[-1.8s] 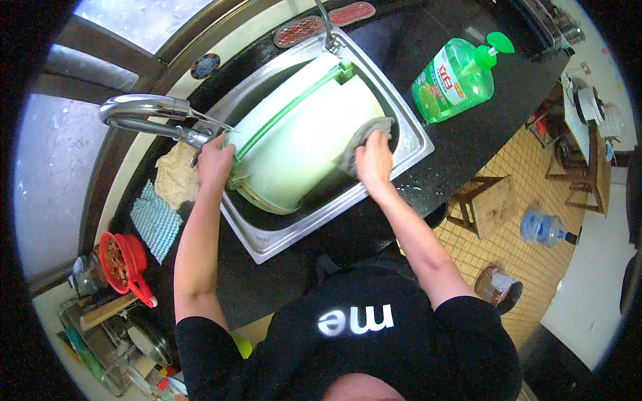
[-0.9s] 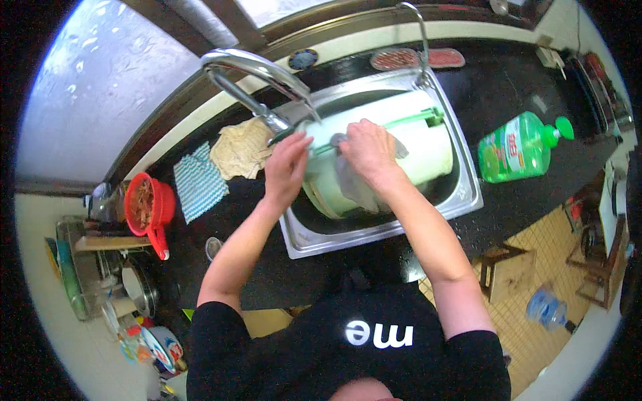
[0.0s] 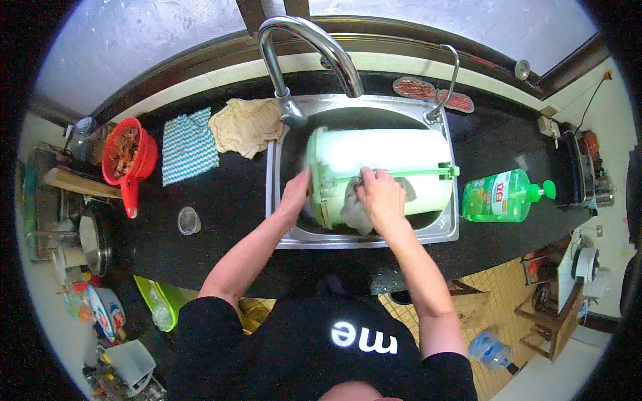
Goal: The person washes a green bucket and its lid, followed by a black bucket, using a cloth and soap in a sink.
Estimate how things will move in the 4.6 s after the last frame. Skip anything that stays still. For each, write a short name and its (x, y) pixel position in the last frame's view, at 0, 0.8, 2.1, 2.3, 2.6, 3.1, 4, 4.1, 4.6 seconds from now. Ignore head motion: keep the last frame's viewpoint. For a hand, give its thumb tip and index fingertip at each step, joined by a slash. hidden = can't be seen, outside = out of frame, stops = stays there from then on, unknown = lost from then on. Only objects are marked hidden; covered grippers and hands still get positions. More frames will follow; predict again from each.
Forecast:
light green pedal bucket: (381, 172) (401, 164) (367, 177) (360, 176) (365, 176) (373, 166) (389, 181) (393, 181) (380, 178)
round green bucket lid: (318, 177) (344, 130) (364, 154) (361, 154) (361, 156) (370, 146) (388, 165) (393, 164) (380, 161)
grey cleaning cloth: (361, 204) (354, 221) (420, 223) (444, 188) (372, 150) (299, 171) (428, 179) (406, 168) (399, 177)
left hand: (305, 167)/(312, 170) (344, 194)/(357, 143) (326, 231)/(353, 217) (336, 214)/(321, 167) (348, 212)/(301, 164) (339, 209)/(328, 188) (347, 203)/(335, 170) (344, 200)/(333, 168) (325, 194)/(319, 160)
right hand: (363, 186)/(366, 172) (363, 206)/(373, 194) (447, 209)/(448, 203) (482, 162)/(479, 154) (369, 161)/(378, 130) (319, 179)/(304, 157) (434, 152)/(439, 134) (401, 173)/(406, 150) (408, 189)/(415, 165)

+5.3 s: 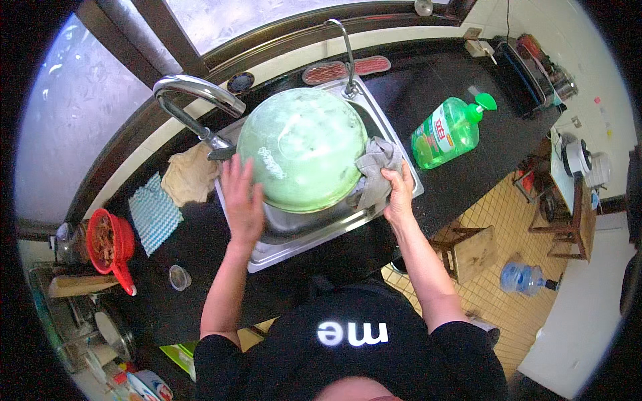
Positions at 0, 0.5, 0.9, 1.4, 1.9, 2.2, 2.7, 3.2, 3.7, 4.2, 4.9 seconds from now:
light green pedal bucket: (309, 170) (310, 170) (331, 172) (332, 169) (331, 164) (334, 163) (328, 144) (357, 136) (363, 146) (341, 145) (339, 149)
round green bucket lid: (302, 149) (299, 146) (300, 144) (295, 138) (292, 137) (294, 138) (289, 105) (304, 92) (287, 106) (276, 112) (281, 109)
grey cleaning cloth: (376, 172) (383, 182) (377, 176) (366, 183) (353, 188) (353, 194) (339, 196) (386, 177) (328, 98) (262, 171) (330, 208)
left hand: (267, 188)/(258, 161) (339, 187)/(359, 159) (331, 191)/(353, 168) (318, 192)/(340, 160) (306, 187)/(335, 158) (304, 183)/(333, 158) (310, 154)/(325, 120) (316, 164)/(319, 91) (301, 190)/(291, 99) (272, 194)/(272, 117) (282, 170)/(290, 100)
right hand: (386, 168)/(390, 150) (396, 178)/(395, 161) (388, 173)/(380, 146) (379, 183)/(349, 154) (354, 190)/(336, 141) (351, 196)/(337, 145) (338, 194)/(320, 158) (381, 171)/(375, 146) (330, 76)/(329, 63) (240, 155)/(235, 145) (351, 200)/(347, 204)

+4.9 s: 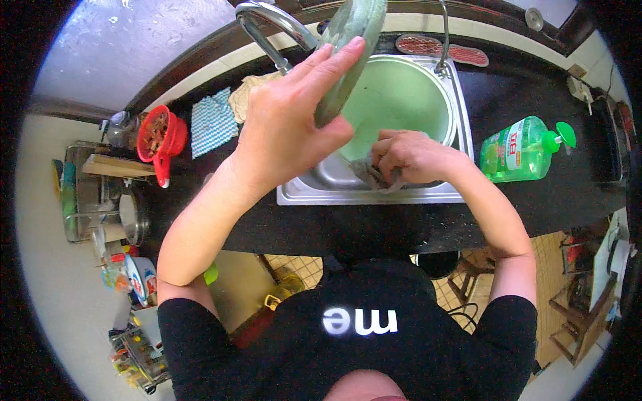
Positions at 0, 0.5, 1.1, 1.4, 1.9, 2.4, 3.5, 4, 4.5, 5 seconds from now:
light green pedal bucket: (396, 108) (398, 123) (411, 126) (413, 101) (422, 114) (410, 115) (372, 94) hidden hidden hidden
round green bucket lid: (348, 50) (361, 64) (387, 68) (366, 43) (324, 38) (337, 43) (338, 62) (388, 97) (385, 110) (392, 108)
grey cleaning cloth: (376, 172) (440, 106) (410, 172) (384, 134) (338, 38) (309, 105) (379, 152) hidden hidden hidden
left hand: (333, 109)/(358, 43) (341, 127)/(373, 72) (349, 120)/(391, 78) (333, 98)/(352, 44) (283, 90)/(295, 32) (298, 106)/(303, 54) (307, 111)/(293, 72) (309, 112)/(297, 94) (303, 102)/(298, 93) (299, 97)/(282, 92)
right hand: (400, 174)/(394, 175) (450, 97)/(451, 83) (416, 173)/(431, 164) (395, 128)/(399, 116) (360, 6)/(375, 2) (326, 72)/(318, 72) (378, 135)/(375, 126) (391, 153)/(372, 131) (387, 151)/(367, 131) (376, 155)/(378, 129)

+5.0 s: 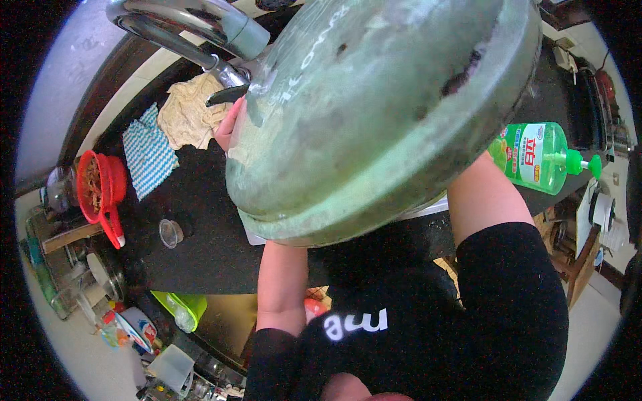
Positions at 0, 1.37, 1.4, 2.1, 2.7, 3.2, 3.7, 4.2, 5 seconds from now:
light green pedal bucket: hidden (392, 151) (390, 151) (397, 178) (390, 138) (395, 142) (403, 149) (403, 156) (397, 133)
round green bucket lid: (381, 110) (349, 74) (348, 75) (361, 80) (331, 53) (342, 51) (358, 79) (356, 75) (330, 69)
grey cleaning cloth: hidden (356, 148) (356, 141) (371, 169) (350, 98) (366, 122) (387, 125) (367, 163) (351, 158)
left hand: (240, 117)/(215, 109) (239, 114)/(212, 107) (238, 115)/(211, 107) (238, 113)/(219, 102) (266, 103)/(238, 97) (271, 98)/(242, 92) (233, 113)/(220, 101) (227, 127)/(223, 113) (270, 127)/(237, 118)
right hand: (348, 148)/(344, 113) (348, 109)/(344, 97) (348, 108)/(344, 95) (352, 161)/(328, 154) (352, 80)/(355, 60) (365, 118)/(360, 115) (387, 120)/(380, 112) (362, 158)/(362, 160) (356, 155)/(358, 153)

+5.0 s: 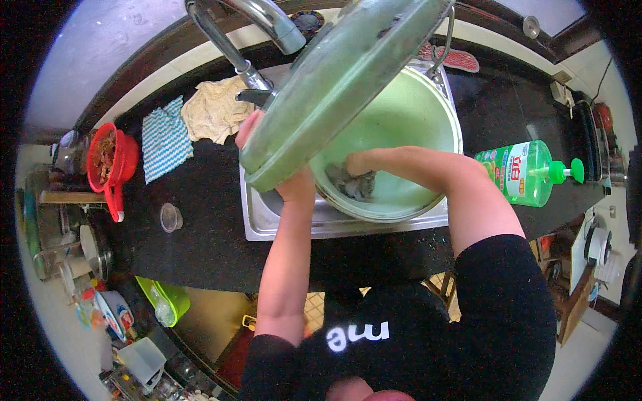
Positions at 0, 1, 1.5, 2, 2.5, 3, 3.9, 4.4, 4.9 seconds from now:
light green pedal bucket: (391, 142) (363, 230) (320, 215) (290, 230) (279, 220) (284, 206) (232, 322) (234, 341) (267, 300)
round green bucket lid: (341, 85) (501, 162) (558, 170) (443, 100) (397, 80) (377, 81) (106, 302) (161, 342) (217, 311)
grey cleaning cloth: (351, 180) hidden hidden (344, 164) (380, 144) (383, 157) stops
left hand: (287, 124)/(261, 114) (398, 150)/(424, 103) (607, 206)/(629, 199) (478, 123)/(491, 119) (407, 76)/(416, 73) (387, 68)/(391, 66) unknown
right hand: (357, 177)/(358, 176) (489, 172)/(485, 163) (443, 116)/(440, 106) (352, 141)/(348, 132) (393, 141)/(391, 130) (393, 196)/(367, 186) (292, 395)/(294, 381) (257, 378)/(254, 371) (333, 308)/(332, 298)

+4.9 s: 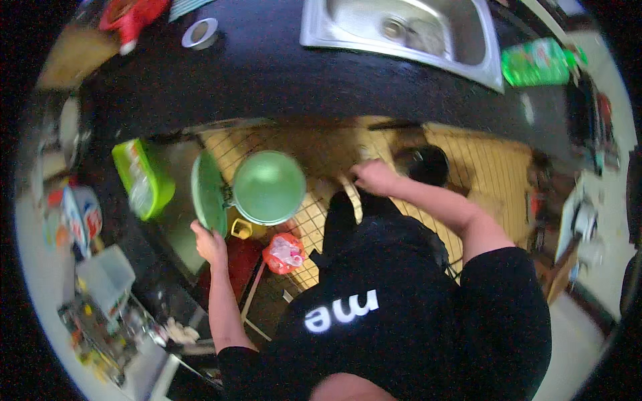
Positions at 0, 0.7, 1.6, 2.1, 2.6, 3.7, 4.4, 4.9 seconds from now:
light green pedal bucket: (269, 187) (267, 173) (273, 169) (273, 169) (273, 169) (273, 169) hidden hidden
round green bucket lid: (209, 192) (228, 200) (270, 175) stops
grey cleaning cloth: (426, 35) (426, 35) (426, 35) (426, 35) (426, 35) hidden (438, 38) (425, 69)
black bucket: (423, 166) (423, 166) (420, 166) (445, 198) (535, 163) outside outside (408, 5)
left hand: (210, 229)/(196, 221) (237, 221)/(225, 225) (280, 242)/(278, 238) (341, 212)/(339, 202) (514, 205)/(517, 136) outside outside outside
right hand: (357, 186)/(355, 175) (434, 223)/(436, 221) (413, 187)/(411, 186) (456, 228)/(460, 223) (564, 229)/(571, 208) (443, 4)/(450, 4) (438, 52)/(440, 40) (429, 54)/(429, 52)

